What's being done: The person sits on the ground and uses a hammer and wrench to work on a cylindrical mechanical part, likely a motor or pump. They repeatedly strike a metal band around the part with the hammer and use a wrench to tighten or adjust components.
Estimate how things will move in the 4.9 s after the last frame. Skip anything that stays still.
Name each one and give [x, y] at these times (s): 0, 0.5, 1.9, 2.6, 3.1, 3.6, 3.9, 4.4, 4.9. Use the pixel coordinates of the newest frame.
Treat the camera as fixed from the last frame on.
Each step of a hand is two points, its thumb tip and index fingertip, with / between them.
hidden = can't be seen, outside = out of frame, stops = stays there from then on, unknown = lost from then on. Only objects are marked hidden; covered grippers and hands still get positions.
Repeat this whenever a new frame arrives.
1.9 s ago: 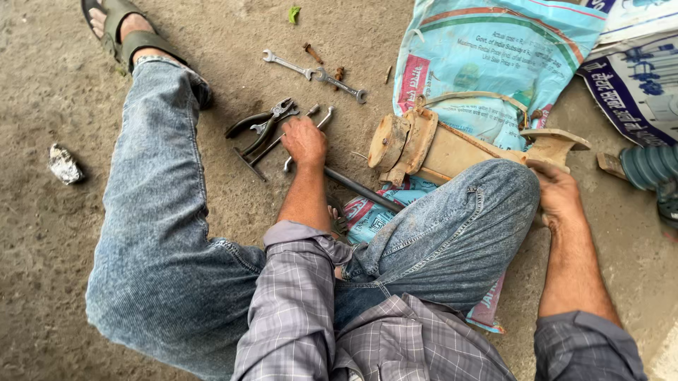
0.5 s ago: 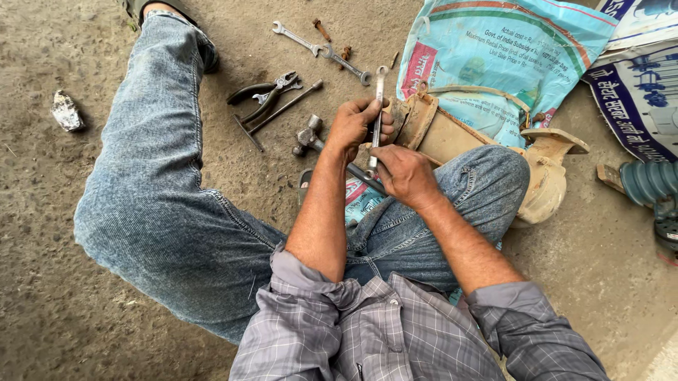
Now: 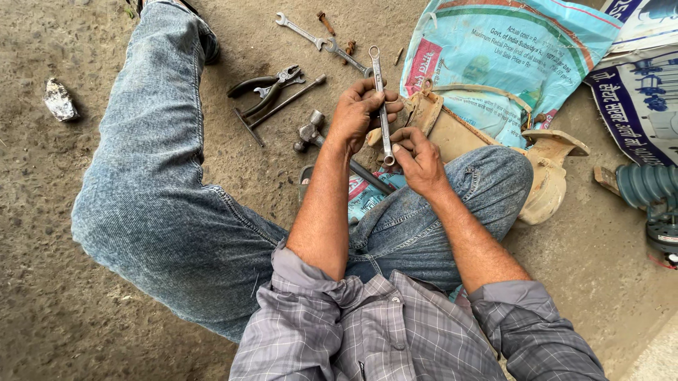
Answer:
silver ring spanner: [381, 106] [382, 99] [329, 83] [324, 69] [407, 135] [386, 136] [395, 142] stops
ball-peen hammer with metal handle: [352, 164] [352, 164] [346, 162] [348, 108] [514, 61] [464, 67] [432, 71] [415, 43] [416, 36]
left hand: [379, 92]/[384, 83] [380, 93]/[379, 74] [307, 46]/[329, 51] [301, 40]/[322, 74] [444, 142]/[433, 144] [412, 146]/[407, 150] [425, 170]/[409, 171] [423, 171]/[409, 176] [428, 172]/[417, 176]
right hand: [395, 146]/[393, 139] [380, 156]/[383, 150] [347, 185]/[352, 163] [341, 124]/[345, 113] [495, 79]/[503, 71] [441, 75]/[442, 48] [405, 79]/[405, 73] [398, 55]/[397, 46] [399, 49]/[411, 48]

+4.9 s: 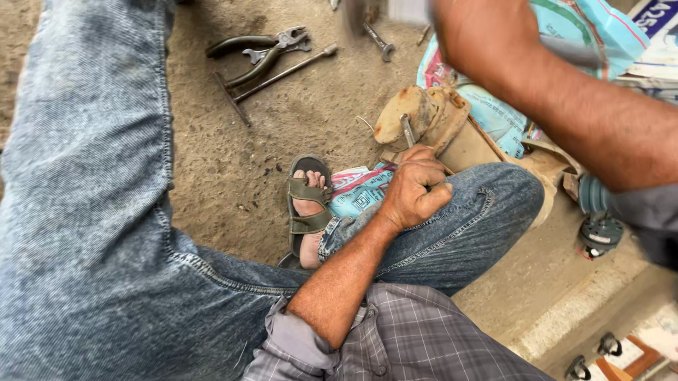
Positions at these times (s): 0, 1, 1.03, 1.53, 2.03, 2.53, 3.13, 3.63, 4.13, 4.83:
silver ring spanner: [415, 151] [416, 149] [415, 148] [415, 149] [416, 149] [417, 151] [417, 152] [417, 151] [417, 157] [430, 152]
ball-peen hammer with metal handle: [461, 23] [441, 2] [461, 49] [439, 4] outside outside [460, 66] [450, 10] [428, 43] [434, 12]
beige cylindrical pump motor: [471, 150] [471, 150] [471, 150] [471, 150] [471, 150] [471, 150] [471, 150] [471, 150] [471, 150] [484, 167]
left hand: [446, 194]/[430, 193] [446, 186]/[431, 189] [446, 185]/[430, 188] [448, 181]/[434, 188] [449, 183]/[437, 189] [450, 182]/[435, 188] [450, 183]/[434, 187] [451, 183]/[434, 189] [459, 190]/[435, 193] [452, 171]/[425, 181]
right hand: [435, 33]/[449, 34] [453, 54]/[458, 42] [452, 62]/[456, 50] [449, 42]/[447, 35] unknown

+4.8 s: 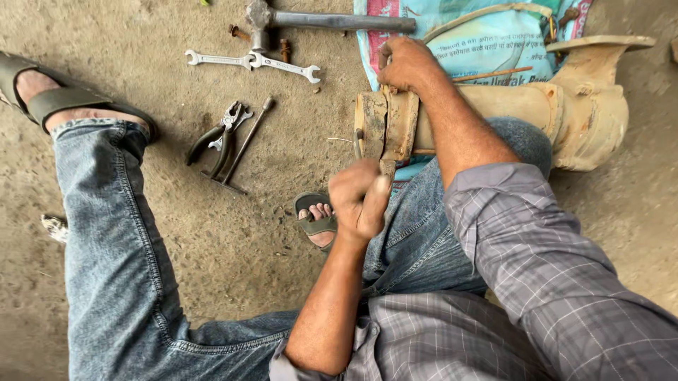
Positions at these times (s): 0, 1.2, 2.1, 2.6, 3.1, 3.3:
silver ring spanner: [362, 169] [337, 115] [354, 170] [359, 176] [372, 175] [374, 173]
ball-peen hammer with metal handle: [323, 20] [323, 20] hidden hidden [286, 112] [268, 129]
beige cylindrical pump motor: [498, 114] [499, 115] [482, 108] stops
left hand: [389, 181]/[378, 195] [346, 78]/[332, 113] [370, 200]/[351, 209] [402, 213]/[374, 222] [432, 214]/[399, 219] [432, 209]/[401, 216]

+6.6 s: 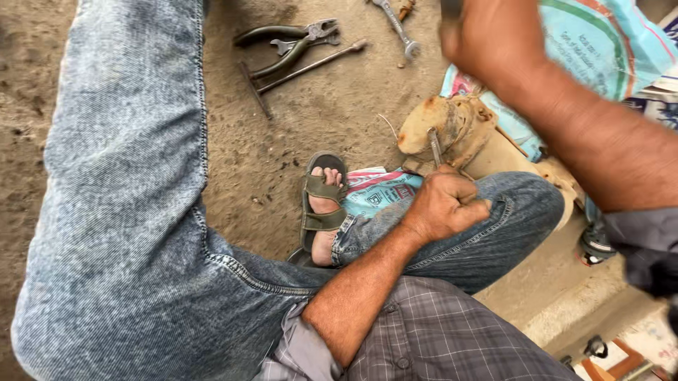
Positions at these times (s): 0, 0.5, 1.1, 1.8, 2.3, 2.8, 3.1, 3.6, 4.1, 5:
silver ring spanner: [440, 165] [440, 165] [438, 165] [424, 169] [418, 164] [422, 162] [426, 160] [421, 164] [425, 165] [353, 46]
ball-peen hammer with metal handle: [453, 11] [465, 17] [513, 108] [444, 26] outside stops
beige cylindrical pump motor: [496, 157] [496, 157] [496, 157] [496, 157] [496, 172] [492, 173] [491, 173] [491, 173] [485, 175] hidden
left hand: [484, 207]/[452, 209] [486, 204]/[451, 208] [483, 207]/[451, 209] [472, 206]/[436, 208] [459, 195]/[429, 204] [466, 189]/[438, 204] [475, 185]/[445, 200] [474, 202]/[439, 210] [474, 190]/[445, 205] [392, 15]/[374, 55]
right hand: [456, 75]/[464, 42] [470, 69]/[469, 51] [472, 99]/[469, 89] [448, 81]/[463, 71] [437, 92]/[436, 87] [436, 93]/[432, 89] [436, 88]/[433, 86] [433, 96]/[436, 87] [437, 102]/[435, 91] unknown

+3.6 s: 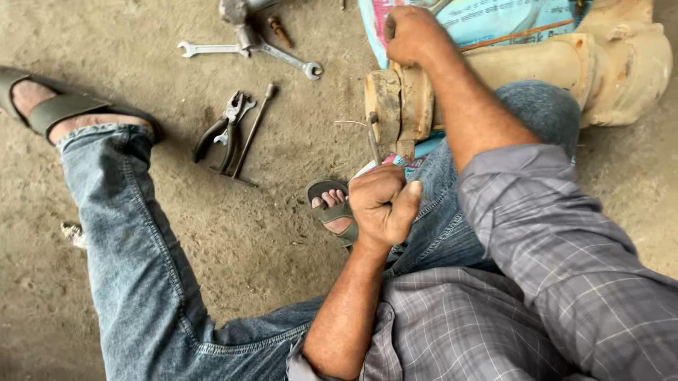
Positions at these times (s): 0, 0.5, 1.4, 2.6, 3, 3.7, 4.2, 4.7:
silver ring spanner: [377, 156] [381, 155] [265, 97] [296, 93] stops
left hand: [418, 183]/[391, 207] [407, 173]/[394, 199] [245, 76]/[262, 111] [246, 171]/[246, 167] outside [151, 316]/[164, 300] [198, 285]/[201, 269] [136, 127]/[116, 114]

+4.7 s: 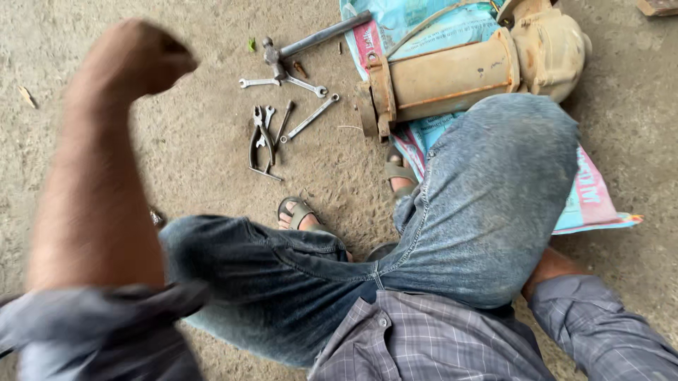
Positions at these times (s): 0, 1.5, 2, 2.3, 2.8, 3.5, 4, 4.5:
silver ring spanner: [310, 117] [330, 123] [459, 45] [432, 124] [398, 138] [391, 65] [370, 64] [366, 58]
left hand: [196, 70]/[189, 70] [334, 115]/[329, 112] [469, 63]/[461, 39] [356, 90]/[365, 93] [391, 119]/[391, 125] [387, 123]/[392, 124] [385, 120]/[383, 123] [385, 103]/[374, 113]
right hand: [451, 193]/[452, 196] [485, 150]/[487, 153] [467, 94]/[464, 71] [423, 139]/[426, 131] [406, 156]/[401, 140] [397, 83]/[403, 86] [420, 112]/[421, 110] [415, 114]/[416, 113]

